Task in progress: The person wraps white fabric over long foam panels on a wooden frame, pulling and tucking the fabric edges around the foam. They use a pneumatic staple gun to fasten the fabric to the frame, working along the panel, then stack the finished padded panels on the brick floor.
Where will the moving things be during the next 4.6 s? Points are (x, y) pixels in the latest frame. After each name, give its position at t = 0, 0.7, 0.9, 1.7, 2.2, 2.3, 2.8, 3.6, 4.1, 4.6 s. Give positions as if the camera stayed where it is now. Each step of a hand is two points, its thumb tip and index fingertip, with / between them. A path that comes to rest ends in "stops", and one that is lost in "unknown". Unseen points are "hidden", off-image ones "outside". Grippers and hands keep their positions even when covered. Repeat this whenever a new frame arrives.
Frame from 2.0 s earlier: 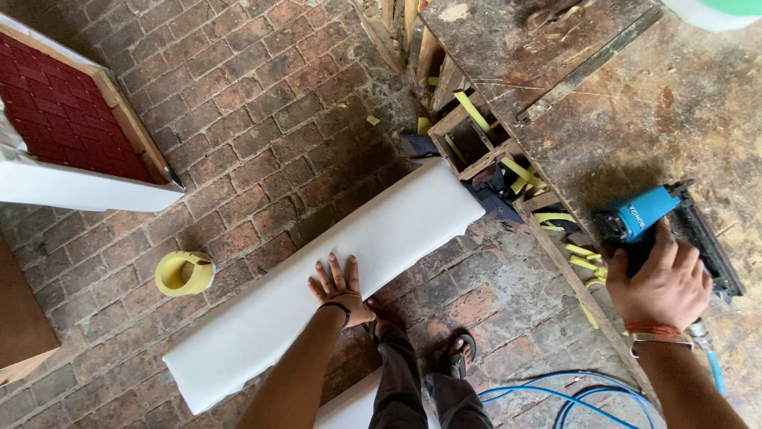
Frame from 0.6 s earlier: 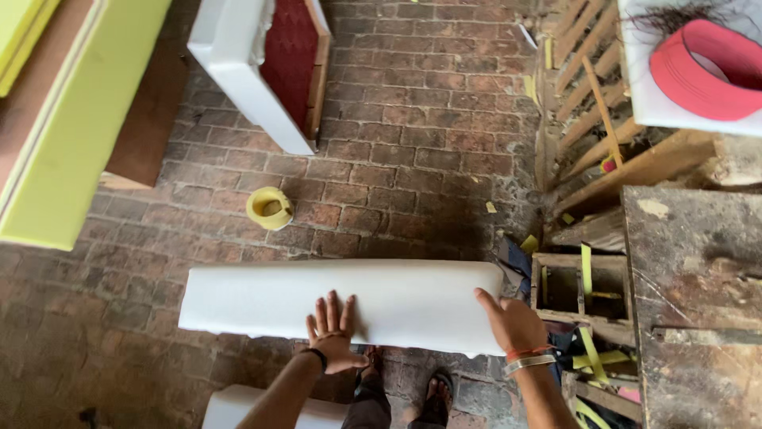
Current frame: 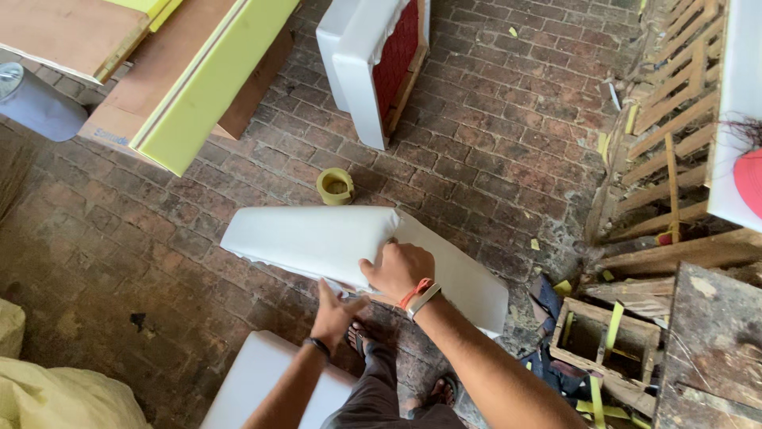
white fabric-covered padded wooden panel: (363, 256) (331, 217) (315, 203) (186, 221) (141, 400) (132, 416) (171, 406) (179, 423) (237, 396) (246, 394)
left hand: (367, 295)/(325, 275) (296, 211)/(302, 218) (283, 195)/(289, 200) (97, 335)/(114, 336) outside outside outside outside outside outside
right hand: (360, 262)/(384, 263) (374, 245)/(384, 257) (384, 230)/(379, 264) (189, 191)/(189, 196) outside outside (196, 322)/(213, 324) (210, 344)/(218, 358) (254, 382)/(263, 390) (246, 419)/(273, 410)

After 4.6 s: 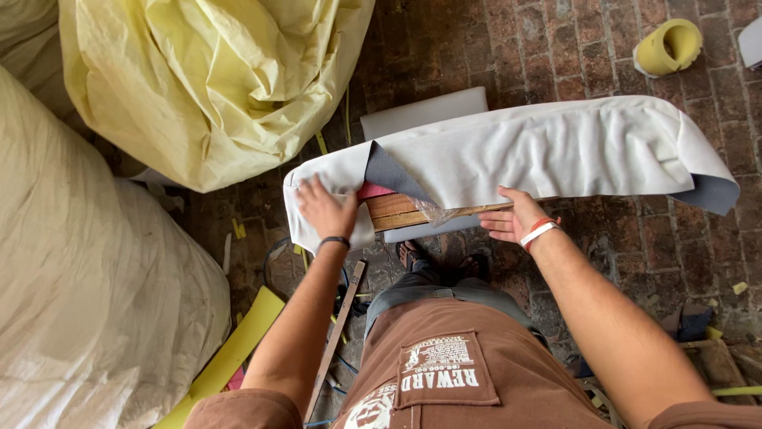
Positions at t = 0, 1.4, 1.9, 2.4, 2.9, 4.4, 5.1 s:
blue pneumatic staple gun: hidden outside outside outside outside (586, 315) (592, 322)
white fabric-covered padded wooden panel: (500, 167) (465, 205) (465, 205) (465, 205) (481, 212) (454, 196) (468, 205)
small clear plastic bag: (433, 213) (479, 108) (522, 88) (467, 45) hidden hidden hidden
left hand: (350, 188)/(313, 170) (526, 92)/(519, 93) (580, 82)/(574, 81) (496, 37)/(482, 35) (541, 183)/(548, 141) (570, 185)/(591, 185) (651, 223)/(690, 226)
right hand: (502, 186)/(500, 199) (538, 255)/(520, 250) (565, 348)/(550, 334) (575, 307)/(558, 297) (598, 340)/(587, 330) (564, 311)/(564, 319) (568, 314)/(562, 322)

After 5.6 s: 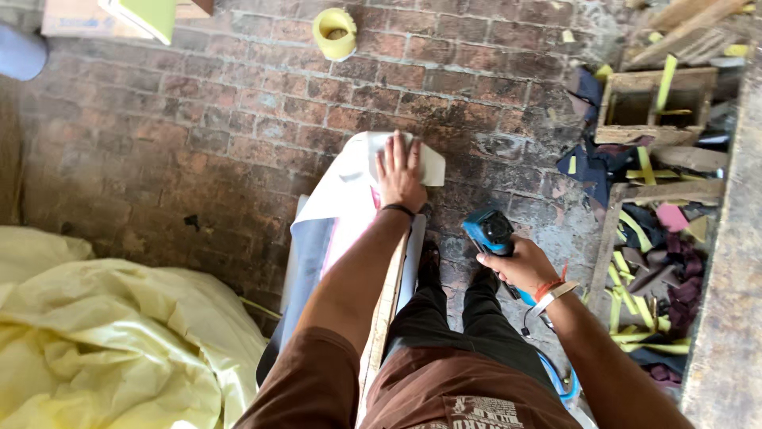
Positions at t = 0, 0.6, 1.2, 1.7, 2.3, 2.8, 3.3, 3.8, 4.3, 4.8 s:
blue pneumatic staple gun: (492, 237) (493, 236) (440, 175) (485, 194) (454, 190) (436, 191) (441, 193) (427, 186) (367, 229) (337, 338)
white fabric-covered padded wooden panel: (351, 274) (348, 291) (345, 277) (349, 273) (358, 255) (350, 251) (354, 260) (356, 285) (343, 277) (336, 284)
left hand: (416, 185)/(416, 136) (389, 201)/(408, 198) (416, 225)/(422, 199) (409, 175)/(398, 143) (401, 188)/(385, 144) (396, 202)/(379, 140) (397, 209)/(380, 145) (376, 222)/(373, 202) (354, 373)/(310, 398) (373, 419)/(323, 425)
right hand: (481, 258)/(492, 261) (481, 255)/(487, 250) (448, 198)/(457, 195) (477, 213)/(480, 211) (445, 210)/(438, 193) (431, 210)/(423, 193) (431, 216)/(433, 208) (430, 198)/(438, 198) (386, 233)/(392, 226) (362, 329)/(363, 311)

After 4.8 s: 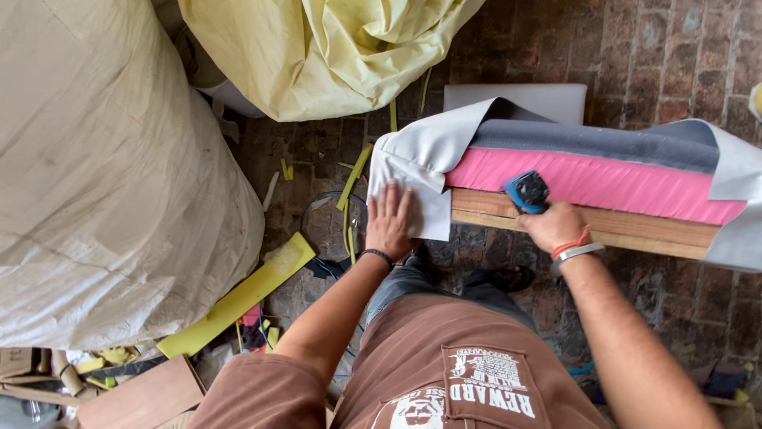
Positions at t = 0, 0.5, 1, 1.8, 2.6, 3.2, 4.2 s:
blue pneumatic staple gun: (527, 195) (534, 172) (534, 168) (415, 174) (412, 164) (401, 161) (403, 196)
white fabric-covered padded wooden panel: (583, 185) (575, 164) (581, 157) (563, 166) (561, 164) (558, 158) (552, 133)
left hand: (414, 236)/(409, 186) (387, 194)/(388, 183) (433, 215)/(433, 200) (441, 214)/(444, 196) (418, 220)/(425, 225) (415, 183)/(410, 195) (401, 153)/(425, 118)
right hand: (517, 217)/(531, 213) (542, 201)/(554, 200) (541, 196)/(554, 193) (444, 197)/(459, 198) (436, 184)/(447, 178) (430, 183)/(436, 175) (431, 226)/(431, 184)

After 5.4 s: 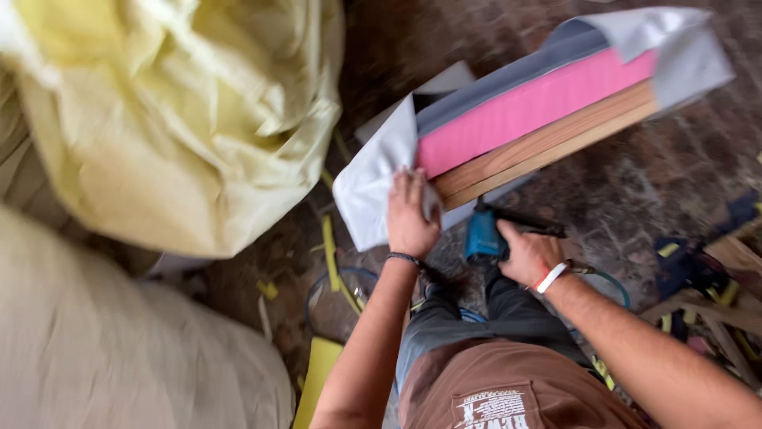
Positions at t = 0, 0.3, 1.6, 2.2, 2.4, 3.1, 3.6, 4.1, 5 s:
blue pneumatic staple gun: (495, 235) (625, 252) outside outside stops
white fabric-covered padded wooden panel: (524, 125) (523, 154) (509, 169) (526, 177) (547, 158) (502, 152) (520, 145) (512, 173) (519, 176)
left hand: (433, 208)/(414, 171) (519, 196)/(483, 164) (561, 188)/(562, 153) (575, 84)/(580, 78) (599, 74)/(611, 67) (595, 127)/(587, 119) (625, 90)/(611, 94) (618, 132)/(611, 129) (615, 126)/(610, 122)
right hand: (502, 262)/(498, 223) (521, 279)/(519, 241) outside (632, 157)/(640, 141) (623, 149)/(634, 131) (612, 136)/(622, 108) (618, 123)/(633, 92) (612, 157)/(628, 127) (621, 152)/(639, 125)

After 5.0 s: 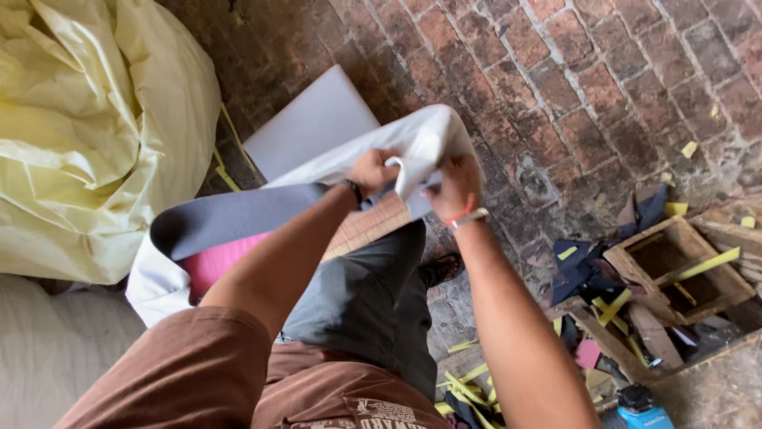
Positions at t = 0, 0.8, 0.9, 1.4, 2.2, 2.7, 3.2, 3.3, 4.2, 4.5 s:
white fabric-covered padded wooden panel: (298, 226) (306, 221) (303, 217) (310, 210) (331, 218) (357, 210) (352, 209) (351, 199) (358, 195) (360, 191)
left hand: (405, 164)/(408, 157) (280, 190)/(282, 190) (279, 186)/(280, 186) (332, 260)/(342, 240) (428, 217)/(439, 212) (459, 164)/(454, 157) (453, 157)/(438, 147) (447, 152)/(446, 147) (451, 130)/(435, 131) (451, 121)/(437, 127)
right hand: (421, 188)/(433, 162) (373, 165)/(342, 205) (390, 122)/(358, 152) (411, 188)/(405, 199) (473, 183)/(490, 184) (472, 206)/(478, 205) (458, 176)/(456, 188) (461, 176)/(461, 190) (452, 186)/(453, 205) (455, 166)/(459, 172)

